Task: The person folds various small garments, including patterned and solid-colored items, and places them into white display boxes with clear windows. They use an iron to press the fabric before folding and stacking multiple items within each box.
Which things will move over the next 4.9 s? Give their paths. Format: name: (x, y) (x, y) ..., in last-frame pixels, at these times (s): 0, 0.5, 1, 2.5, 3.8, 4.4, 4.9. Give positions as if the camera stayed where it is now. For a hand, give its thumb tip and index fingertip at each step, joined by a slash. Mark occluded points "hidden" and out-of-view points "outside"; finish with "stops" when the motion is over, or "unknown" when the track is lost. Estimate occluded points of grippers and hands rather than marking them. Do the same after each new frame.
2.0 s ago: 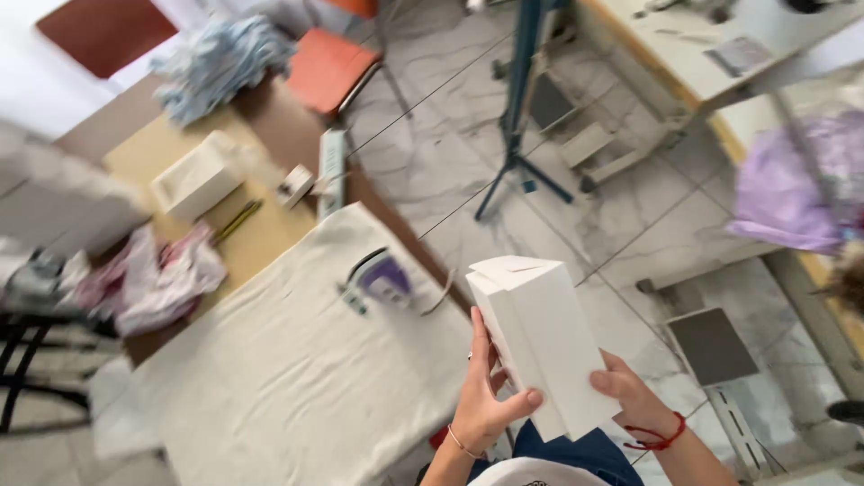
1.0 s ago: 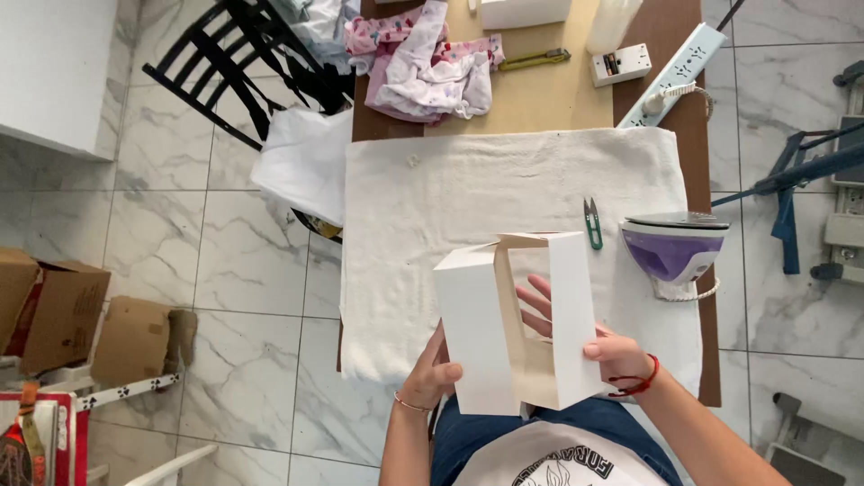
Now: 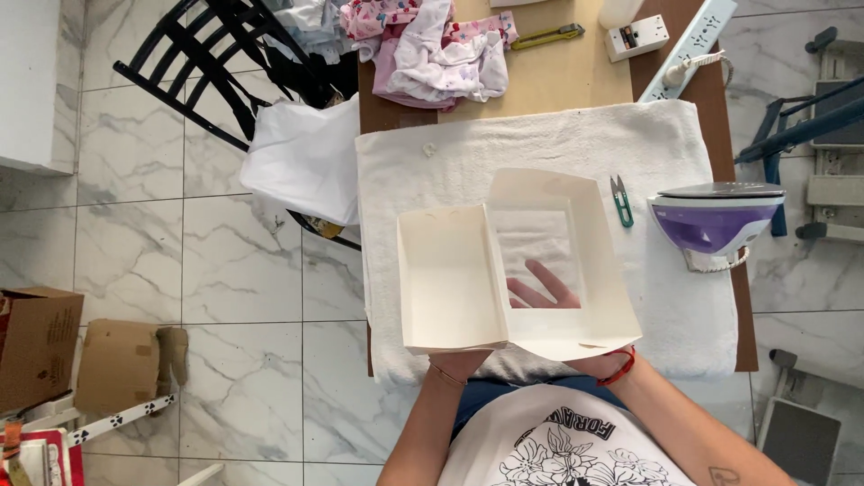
white display box with clear window: (506, 277) (479, 246) (509, 205) (518, 191) stops
white and lilac patterned baby bodysuit: (445, 62) (445, 62) (445, 62) (532, 313) (508, 321) (504, 305) (506, 300)
left hand: (427, 335)/(453, 304) (423, 312)/(438, 282) (457, 292)/(464, 269) (469, 299)/(453, 286) (418, 363)/(431, 364) (494, 366)/(491, 328) (508, 358)/(493, 344)
right hand: (602, 302)/(530, 260) (612, 257)/(540, 263) (557, 228)/(555, 199) (584, 238)/(579, 225) (633, 353)/(624, 348) (516, 364)/(501, 364) (542, 358)/(530, 332)

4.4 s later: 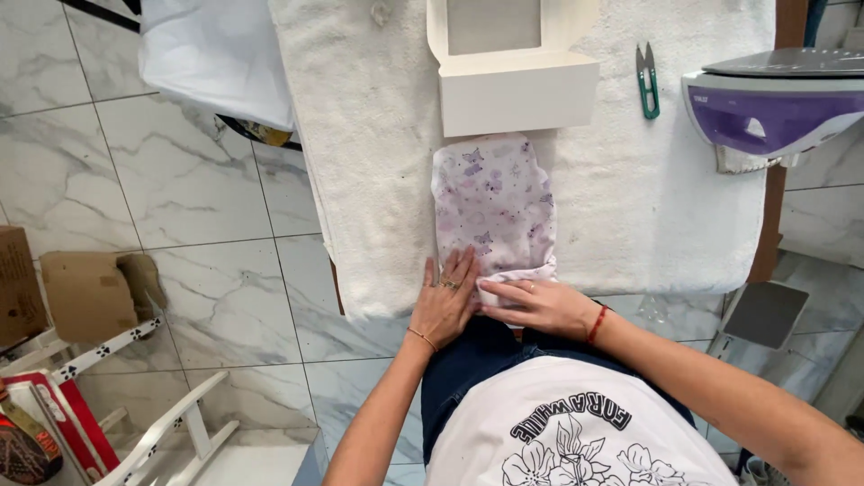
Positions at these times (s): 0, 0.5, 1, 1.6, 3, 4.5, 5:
white and lilac patterned baby bodysuit: (494, 223) (496, 213) (490, 212) (491, 207) (500, 222) (500, 194) (505, 203)
left hand: (482, 297)/(478, 255) (498, 286)/(481, 271) (503, 300)/(497, 295) (478, 291)/(468, 272) (439, 184)/(451, 164) (453, 178)/(428, 166) (479, 181)/(468, 179)
right hand: (509, 304)/(492, 306) (540, 288)/(526, 261) (528, 299)/(527, 285) (503, 287)/(492, 272) (539, 169)/(533, 155) (546, 182)/(564, 191) (546, 195)/(548, 182)

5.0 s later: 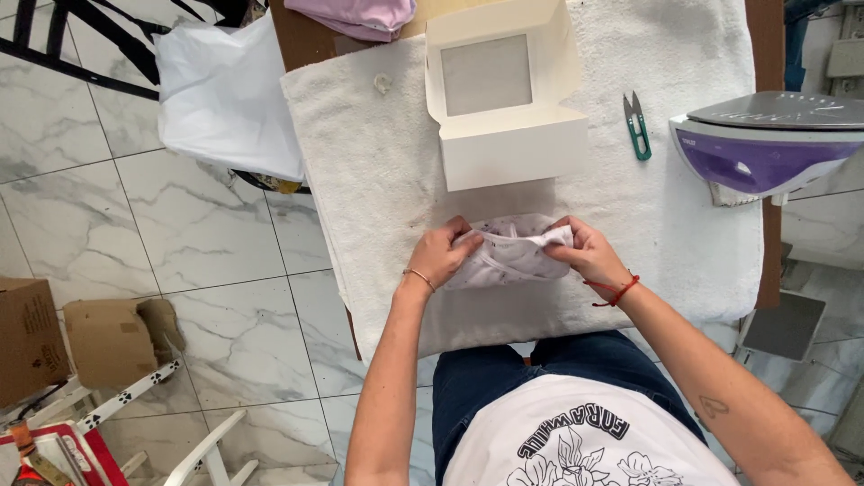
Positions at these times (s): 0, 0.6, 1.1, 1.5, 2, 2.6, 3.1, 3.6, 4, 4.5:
white display box with clear window: (508, 119) (508, 119) (508, 119) (504, 135) (517, 151) (511, 166) (501, 164) (496, 102) (501, 58) (501, 58)
white and lilac patterned baby bodysuit: (508, 252) (488, 251) (501, 266) stops
solid light pink baby pants: (354, 16) (354, 16) outside outside (552, 212) (511, 196) (490, 184) (483, 128) (487, 91) (498, 85)
left hand: (481, 238)/(471, 234) (451, 215)/(448, 211) (398, 48)/outside outside (493, 218)/(473, 179) (468, 202)/(444, 178) (462, 209)/(442, 191) (424, 146)/(417, 126) (371, 106)/(361, 72) outside
right hand: (545, 246)/(546, 232) (494, 268)/(485, 231) (510, 206)/(509, 171) (511, 180)/(497, 161) (587, 197)/(546, 158) (541, 190)/(534, 169) (526, 168)/(519, 158) (526, 151)/(511, 143) (462, 141)/(464, 122) (524, 196)/(506, 191)

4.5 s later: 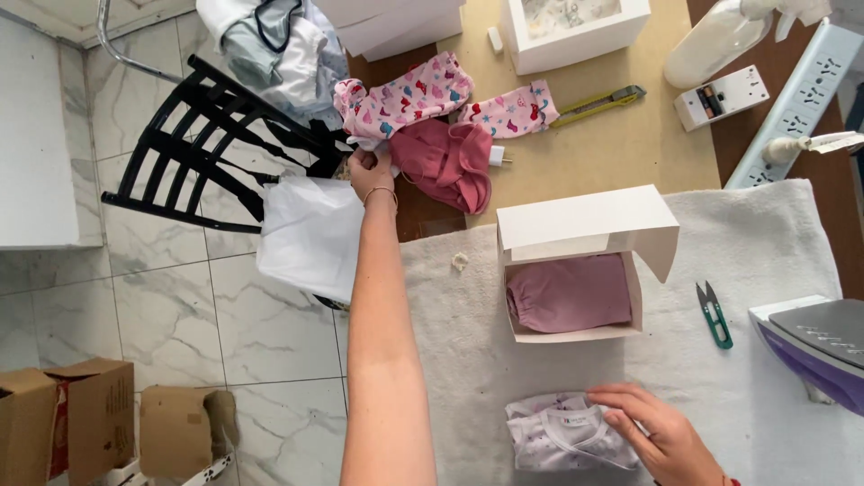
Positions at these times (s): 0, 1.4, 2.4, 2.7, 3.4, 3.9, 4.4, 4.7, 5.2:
white and lilac patterned baby bodysuit: (570, 432) (570, 432) (570, 432) (570, 432) (570, 432) (570, 432) (570, 432) (570, 432) (572, 411)
small white patterned baby hat: (378, 154) (573, 470) (593, 397) (564, 306) (578, 304) (570, 305) (564, 278) (564, 287) (564, 287)
left hand: (383, 150)/(369, 148) outside/(550, 469) (553, 389)/(547, 377) (530, 311)/(522, 289) (536, 316)/(534, 304) (542, 304)/(528, 291) (550, 314)/(558, 289) (533, 386)/(532, 376) (539, 445)/(530, 440)
right hand: (608, 415)/(587, 400) (601, 465)/(584, 456) (640, 389)/(636, 375) (598, 287)/(598, 274) (629, 317)/(626, 288) (610, 285)/(605, 269) (593, 314)/(579, 309) (639, 382)/(637, 370) (635, 439)/(636, 423)

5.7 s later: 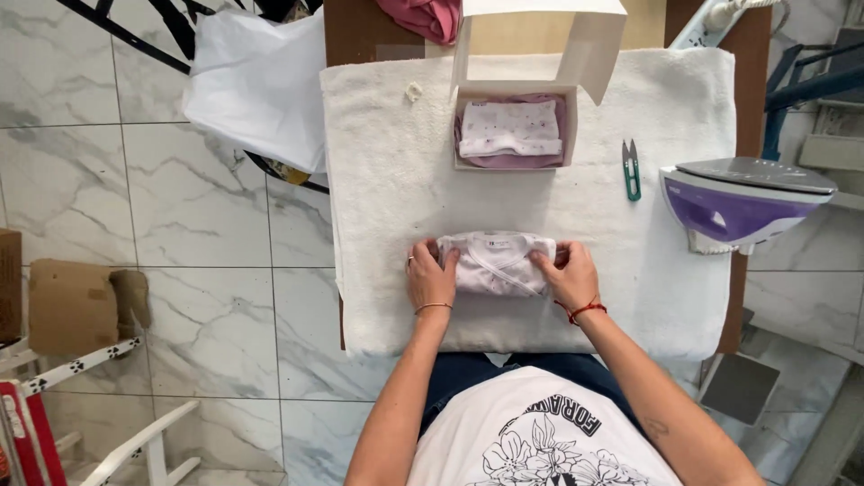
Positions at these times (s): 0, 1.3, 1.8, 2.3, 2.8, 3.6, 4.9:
white and lilac patterned baby bodysuit: (497, 263) (516, 119) (522, 128) (516, 124) (524, 113) (536, 106) (538, 105)
left hand: (459, 254)/(433, 247) (466, 136)/(468, 117) (482, 126)/(477, 113) (469, 149)/(459, 114) (483, 129)/(466, 131) (461, 131)/(460, 129) (470, 69)/(443, 9)
right hand: (534, 258)/(557, 253) (569, 121)/(572, 82) (551, 125)/(547, 101) (563, 154)/(557, 144) (492, 109)/(469, 102) (470, 126)/(461, 98) (608, 55)/outside

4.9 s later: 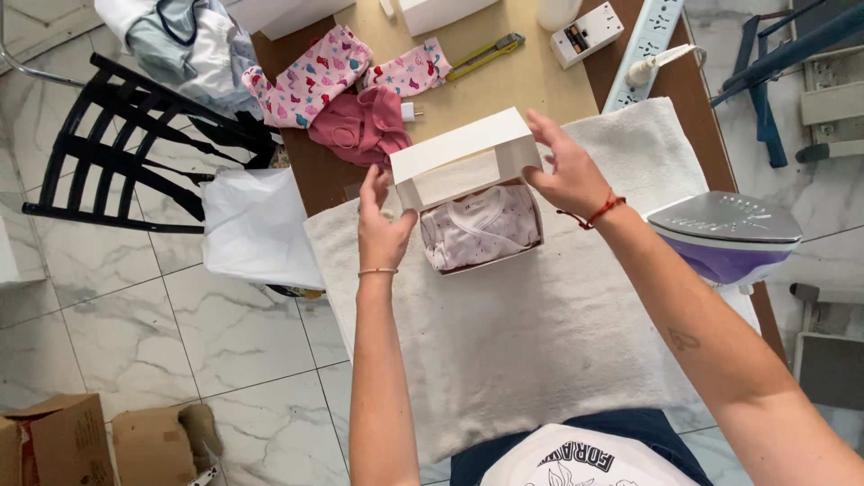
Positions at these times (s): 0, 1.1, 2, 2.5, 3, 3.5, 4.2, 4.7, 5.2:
white and lilac patterned baby bodysuit: (481, 228) (544, 404) (516, 364) (515, 366) (509, 365) (500, 362) (504, 369) (512, 365) (512, 357)
purple and white iron: (726, 240) (726, 240) (726, 240) (726, 240) (656, 284) (530, 367) (558, 335) (695, 326) (705, 328)
left hand: (413, 212)/(375, 171) (516, 392)/(488, 343) (497, 435)/(495, 424) (515, 404)/(510, 403) (440, 370)/(418, 369) (424, 366)/(421, 371) (426, 367)/(421, 371) (506, 425)/(498, 417) (490, 414)/(493, 411)
right hand: (527, 171)/(531, 107) (568, 363)/(569, 345) (591, 388)/(594, 366) (698, 340)/(714, 322) (658, 330)/(677, 313) (528, 411)/(534, 384) (535, 369)/(561, 349) (675, 340)/(714, 324) (593, 398)/(606, 392)

